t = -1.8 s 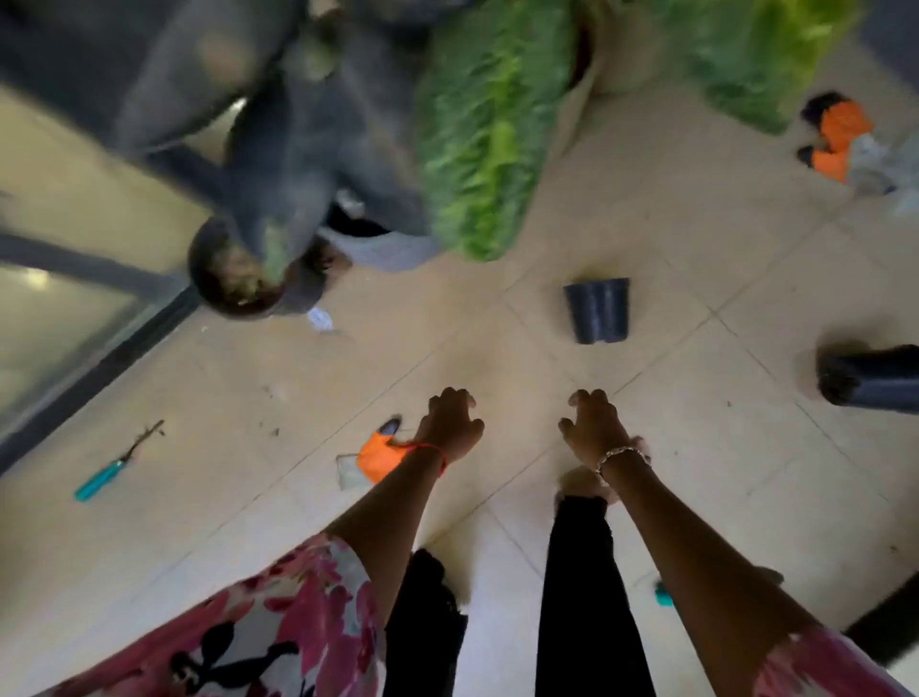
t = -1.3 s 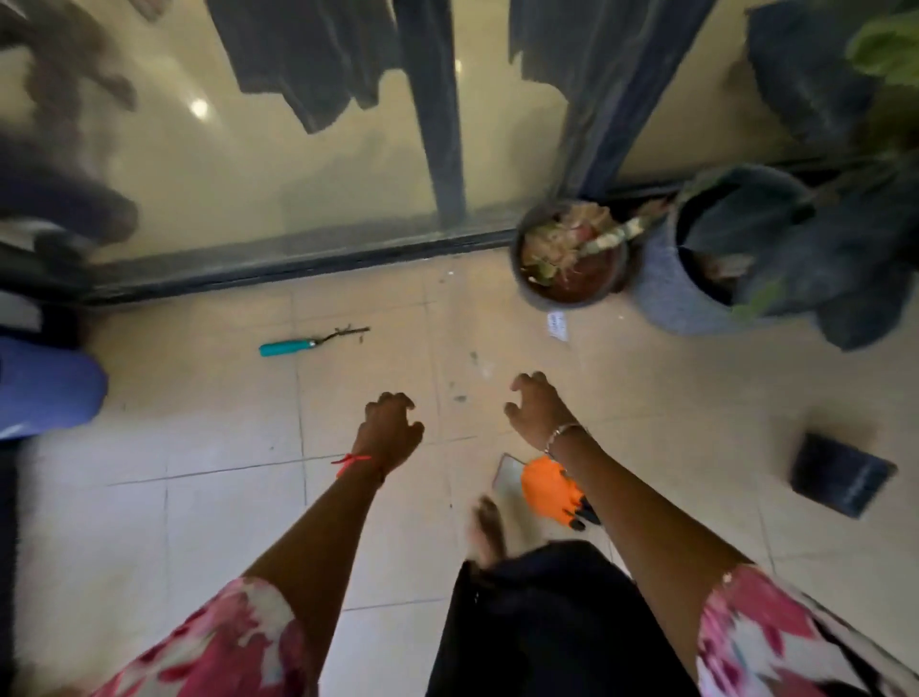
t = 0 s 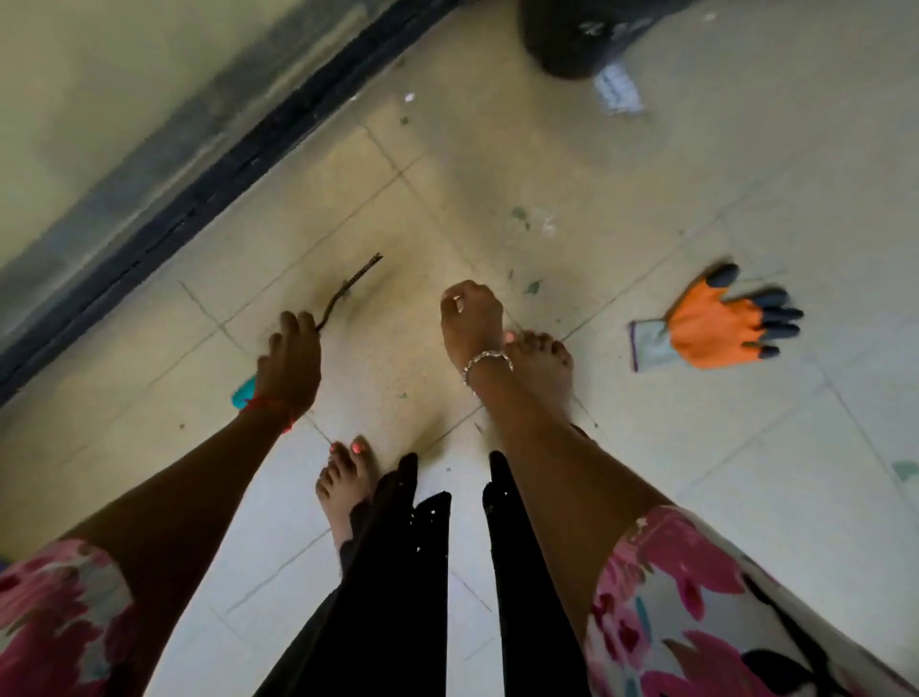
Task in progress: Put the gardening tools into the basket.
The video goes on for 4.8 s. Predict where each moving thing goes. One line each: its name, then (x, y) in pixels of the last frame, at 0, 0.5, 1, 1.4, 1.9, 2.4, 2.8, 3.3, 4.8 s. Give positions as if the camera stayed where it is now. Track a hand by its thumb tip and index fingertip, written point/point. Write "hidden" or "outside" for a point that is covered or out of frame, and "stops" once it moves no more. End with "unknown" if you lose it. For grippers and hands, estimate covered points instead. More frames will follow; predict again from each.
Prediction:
teal-handled weeder: (309, 333) (816, 448) outside outside outside outside outside outside outside
left hand: (307, 347)/(300, 329) (815, 489)/(784, 441) outside outside outside outside outside outside outside
right hand: (451, 299)/(446, 298) (888, 603)/(852, 577) outside outside outside outside outside outside outside

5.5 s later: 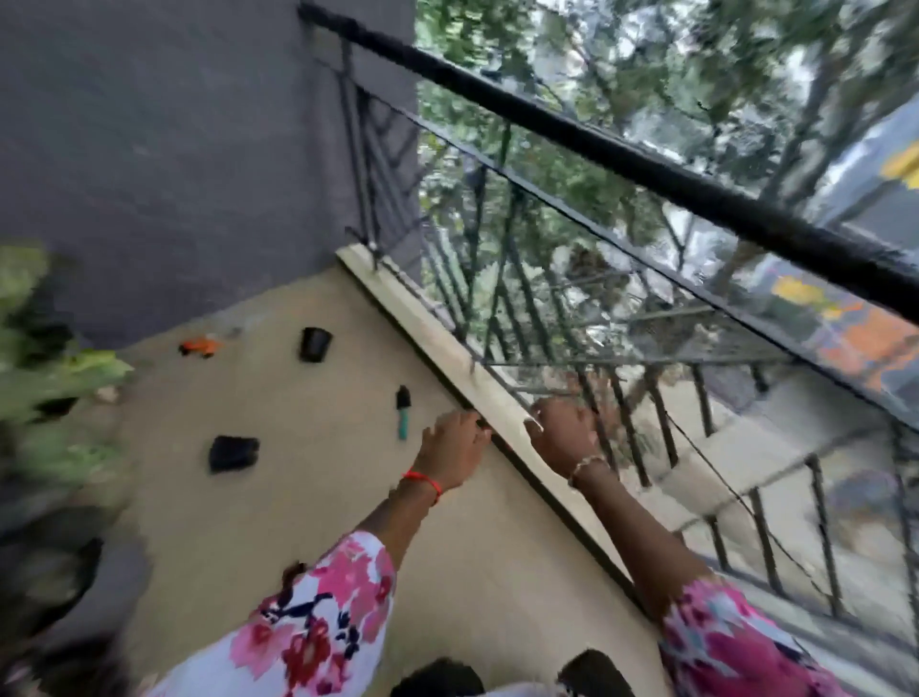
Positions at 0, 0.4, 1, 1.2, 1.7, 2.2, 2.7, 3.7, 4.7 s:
teal-handled black trowel: (402, 411) (402, 411) (402, 411) (402, 411) (403, 409) (389, 413) (435, 398) outside outside
left hand: (487, 424)/(478, 434) (364, 390)/(360, 388) (330, 326)/(330, 331) (344, 369)/(343, 370) (349, 410)/(347, 411) (356, 399)/(353, 403) (422, 380)/(423, 385) outside outside
right hand: (528, 420)/(533, 412) (402, 361)/(404, 367) (372, 339)/(374, 345) (373, 380)/(384, 383) (391, 420)/(405, 414) (383, 421)/(390, 420) (427, 411)/(434, 407) outside outside

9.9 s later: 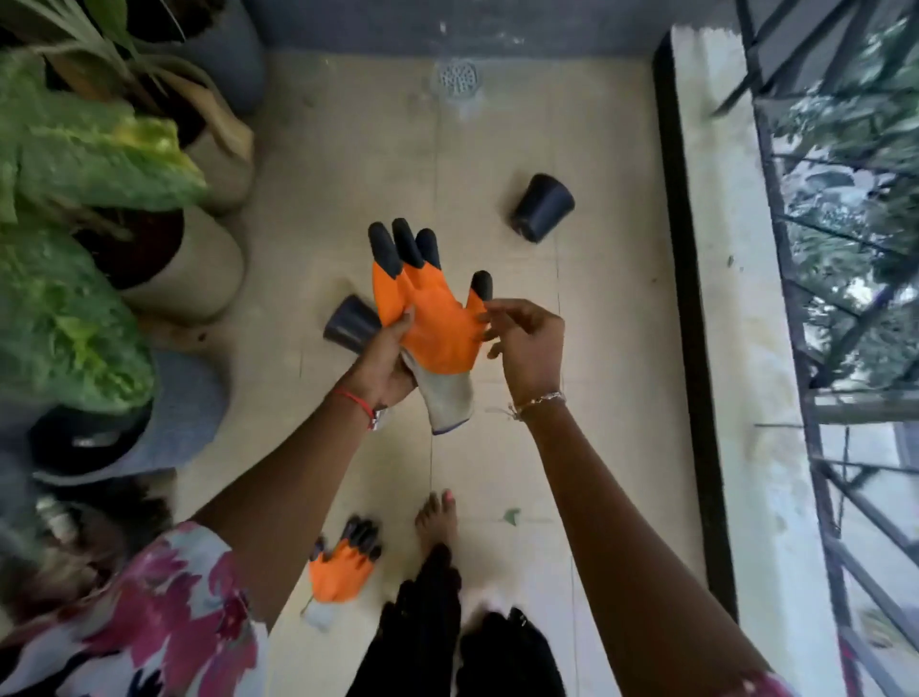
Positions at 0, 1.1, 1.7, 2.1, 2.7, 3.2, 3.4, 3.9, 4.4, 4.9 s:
orange and black gardening glove: (431, 323) (274, 641) (287, 586) outside hidden hidden hidden hidden outside outside
orange and black gardening glove: (342, 572) (342, 572) (335, 612) outside hidden hidden hidden hidden outside outside
left hand: (413, 307)/(433, 305) (261, 645)/(273, 632) (276, 677)/(270, 685) outside unknown
right hand: (497, 323)/(481, 310) (341, 681)/(354, 670) (330, 623)/(322, 627) outside unknown

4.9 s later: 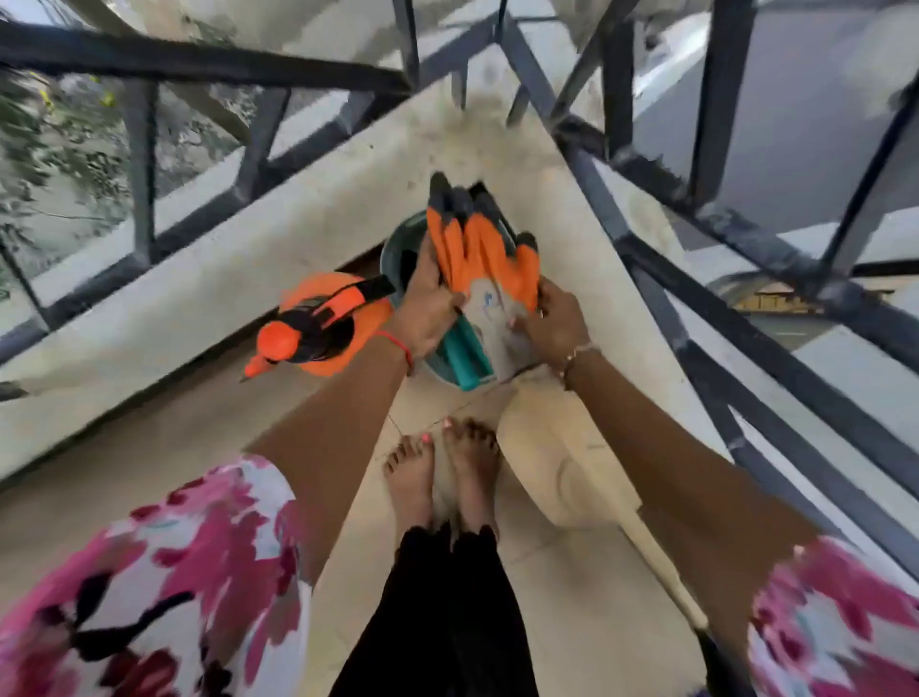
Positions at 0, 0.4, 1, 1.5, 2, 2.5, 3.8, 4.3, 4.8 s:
orange and black gardening glove: (467, 273) (457, 286) (452, 280) (458, 278) (462, 256) (468, 236) (494, 198) (485, 201) (477, 205)
orange and black gardening glove: (491, 276) (484, 280) (475, 273) (477, 277) (485, 259) (492, 239) (508, 236) (489, 240) (471, 243)
left hand: (465, 310)/(440, 238) (476, 329)/(476, 289) (468, 338)/(454, 306) unknown
right hand: (517, 325)/(523, 288) (512, 333)/(517, 304) (488, 317)/(495, 288) (459, 274)/(453, 271) (484, 275)/(483, 253) (493, 242)/(486, 237) (503, 270)/(512, 266) unknown

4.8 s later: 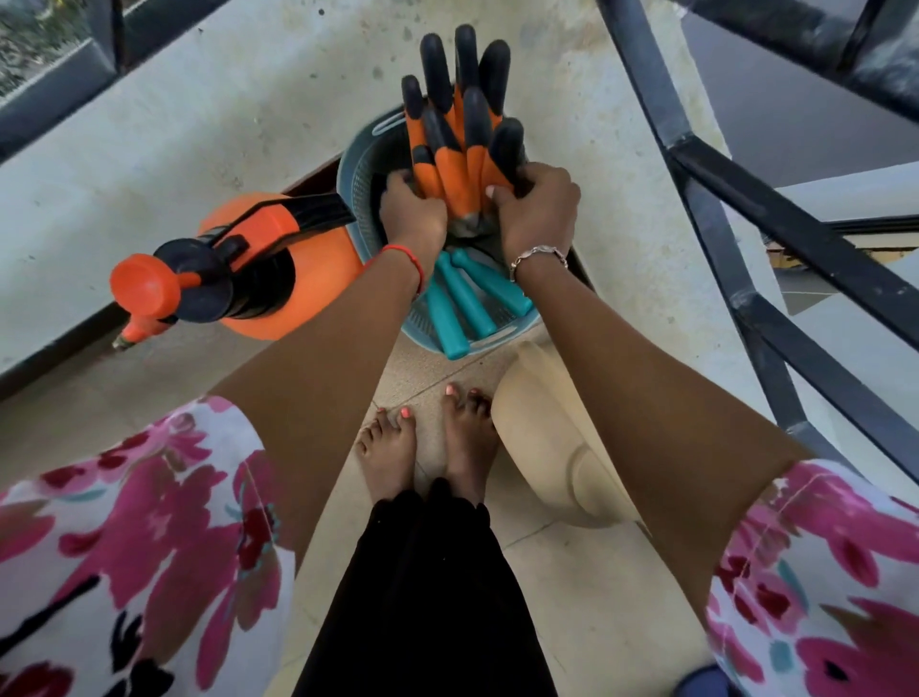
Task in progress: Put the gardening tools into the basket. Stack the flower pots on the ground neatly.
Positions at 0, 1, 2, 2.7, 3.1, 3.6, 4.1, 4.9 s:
orange and black gardening glove: (471, 115) (467, 159) (467, 159) hidden hidden hidden hidden hidden
left hand: (395, 414)/(407, 423) (443, 260)/(476, 259) unknown
right hand: (491, 179)/(505, 174) (505, 235)/(481, 234) unknown

